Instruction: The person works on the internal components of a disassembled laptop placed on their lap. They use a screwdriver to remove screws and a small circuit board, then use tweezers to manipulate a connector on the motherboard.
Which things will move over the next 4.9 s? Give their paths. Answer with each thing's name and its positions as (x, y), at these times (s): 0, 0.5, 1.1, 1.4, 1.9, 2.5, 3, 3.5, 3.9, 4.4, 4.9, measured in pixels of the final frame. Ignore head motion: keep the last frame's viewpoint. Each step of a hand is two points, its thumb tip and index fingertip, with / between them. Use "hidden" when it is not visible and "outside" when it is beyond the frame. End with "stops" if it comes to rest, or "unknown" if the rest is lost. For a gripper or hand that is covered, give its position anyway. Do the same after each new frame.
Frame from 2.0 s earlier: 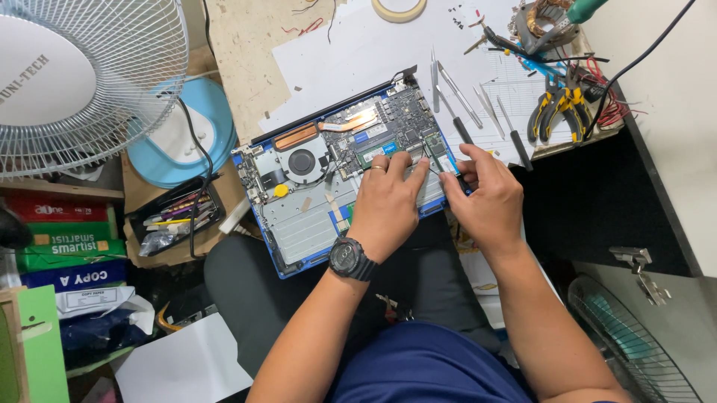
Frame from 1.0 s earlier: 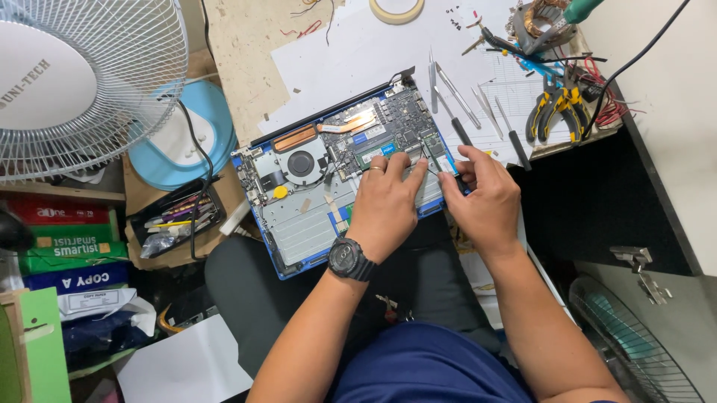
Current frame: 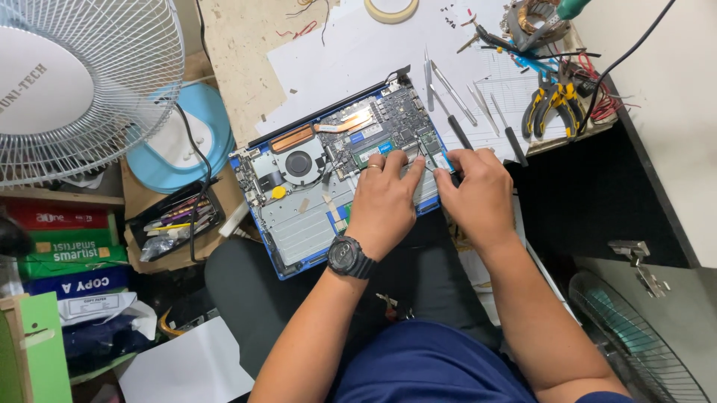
right hand: (438, 172)/(449, 156) (438, 171)/(450, 160) (437, 168)/(457, 168) (436, 167)/(455, 167) (457, 158)/(458, 159) (432, 172)/(453, 165) (433, 167)/(455, 164) (433, 162)/(453, 159) (433, 162)/(451, 156) (437, 155)/(449, 152) (437, 167)/(452, 164)

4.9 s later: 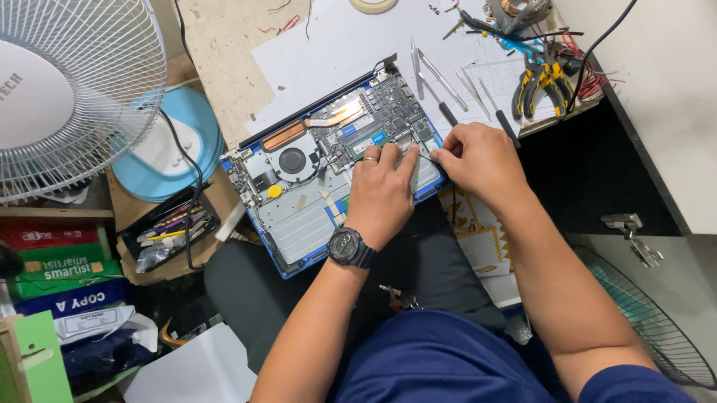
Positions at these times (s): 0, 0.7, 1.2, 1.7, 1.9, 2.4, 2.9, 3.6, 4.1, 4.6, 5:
left hand: (403, 179)/(415, 146) (408, 182)/(417, 146) (413, 186)/(433, 153) (416, 186)/(434, 151) (416, 187)/(434, 154) (415, 187)/(431, 154) (415, 185)/(430, 151) (414, 187)/(433, 155) (411, 186)/(429, 155) (415, 187)/(433, 155) (418, 187)/(437, 156)
right hand: (433, 153)/(448, 150) (449, 152)/(444, 147) (458, 157)/(444, 146) (473, 94)/(467, 86) (466, 47)/(463, 40) outside outside (413, 50)/(415, 45) (394, 43)/(391, 34) (498, 90)/(493, 79) (500, 123)/(502, 110)

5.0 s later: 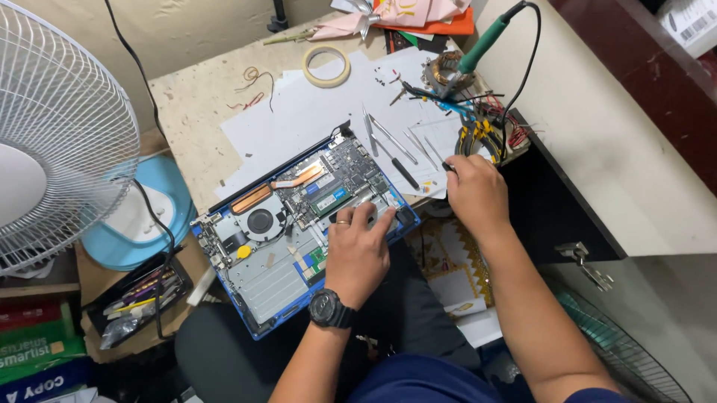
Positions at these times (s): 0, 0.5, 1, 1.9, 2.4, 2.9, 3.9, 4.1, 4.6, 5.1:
black-handled precision screwdriver: (446, 166) (428, 157) (354, 182) (395, 148) (404, 114) (361, 70) (335, 86) stops
left hand: (378, 238)/(391, 209) (379, 236)/(392, 206) (397, 242)/(380, 209) (383, 249)/(375, 210) (378, 248)/(378, 207) (379, 252)/(378, 209) stops
right hand: (447, 173)/(447, 162) (444, 159)/(442, 146) (379, 174)/(378, 153) (412, 133)/(423, 119) (415, 99)/(418, 93) (359, 80)/(368, 63) (344, 98)/(344, 97) stops

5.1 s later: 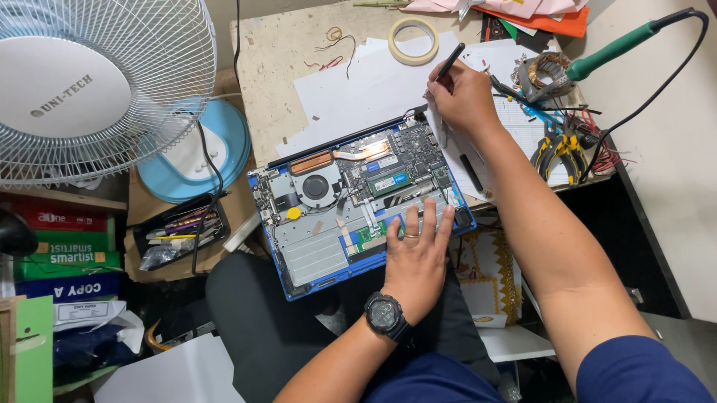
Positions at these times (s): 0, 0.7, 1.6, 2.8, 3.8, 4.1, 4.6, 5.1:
black-handled precision screwdriver: (444, 71) (442, 71) (447, 69) (536, 182) (520, 176) (489, 195) (481, 193) (478, 186)
right hand: (432, 84)/(434, 80) (429, 85)/(431, 81) (429, 85)/(431, 82) (489, 184)/(492, 180) (497, 189)/(492, 185) (465, 202)/(470, 201) (464, 196)/(472, 196) (461, 203)/(465, 203)

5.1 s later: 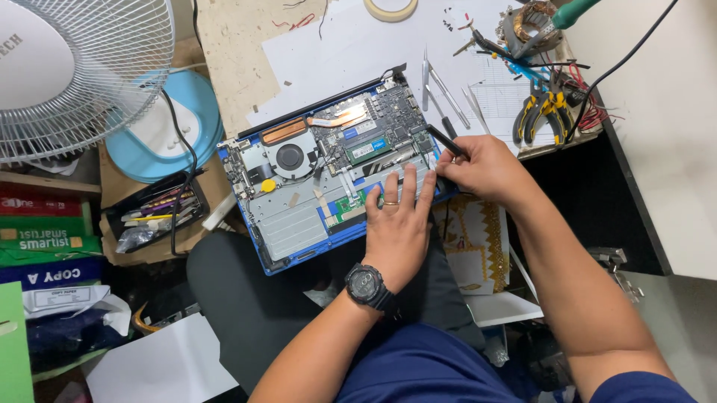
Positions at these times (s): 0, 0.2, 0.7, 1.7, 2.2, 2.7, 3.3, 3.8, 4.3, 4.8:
black-handled precision screwdriver: (450, 144) (447, 157) (457, 175) (509, 109) (504, 113) stops
silver metal tweezers: (476, 109) (476, 109) (476, 109) (476, 109) (476, 109) (483, 125) (485, 157) (475, 154) stops
left hand: (420, 215)/(429, 173) (421, 217)/(429, 173) (422, 219)/(430, 175) (427, 228)/(430, 175) stops
right hand: (441, 169)/(445, 169) (444, 174)/(444, 171) (457, 182)/(446, 168) (497, 127)/(504, 114) (494, 118)/(492, 105) (476, 127)/(480, 118) (464, 166)/(471, 153) (455, 163)/(463, 154) stops

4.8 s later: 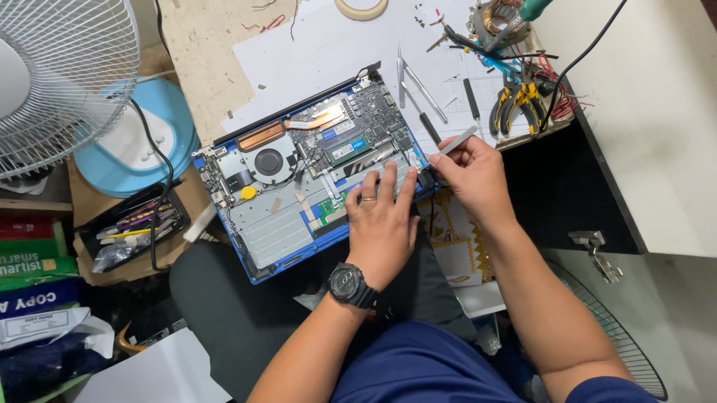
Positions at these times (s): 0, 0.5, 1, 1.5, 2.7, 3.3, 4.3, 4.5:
black-handled precision screwdriver: (474, 109) (474, 109) (474, 109) (474, 109) (496, 101) (513, 140) (458, 166) (457, 166)
silver metal tweezers: (450, 147) (451, 145) (450, 143) (450, 142) (459, 117) stops
right hand: (434, 156)/(439, 147) (435, 154)/(439, 146) (435, 154)/(438, 145) (435, 153)/(439, 143) (473, 118)/(481, 111) (472, 153)/(476, 140) (433, 167)/(445, 157) (433, 167)/(442, 158)

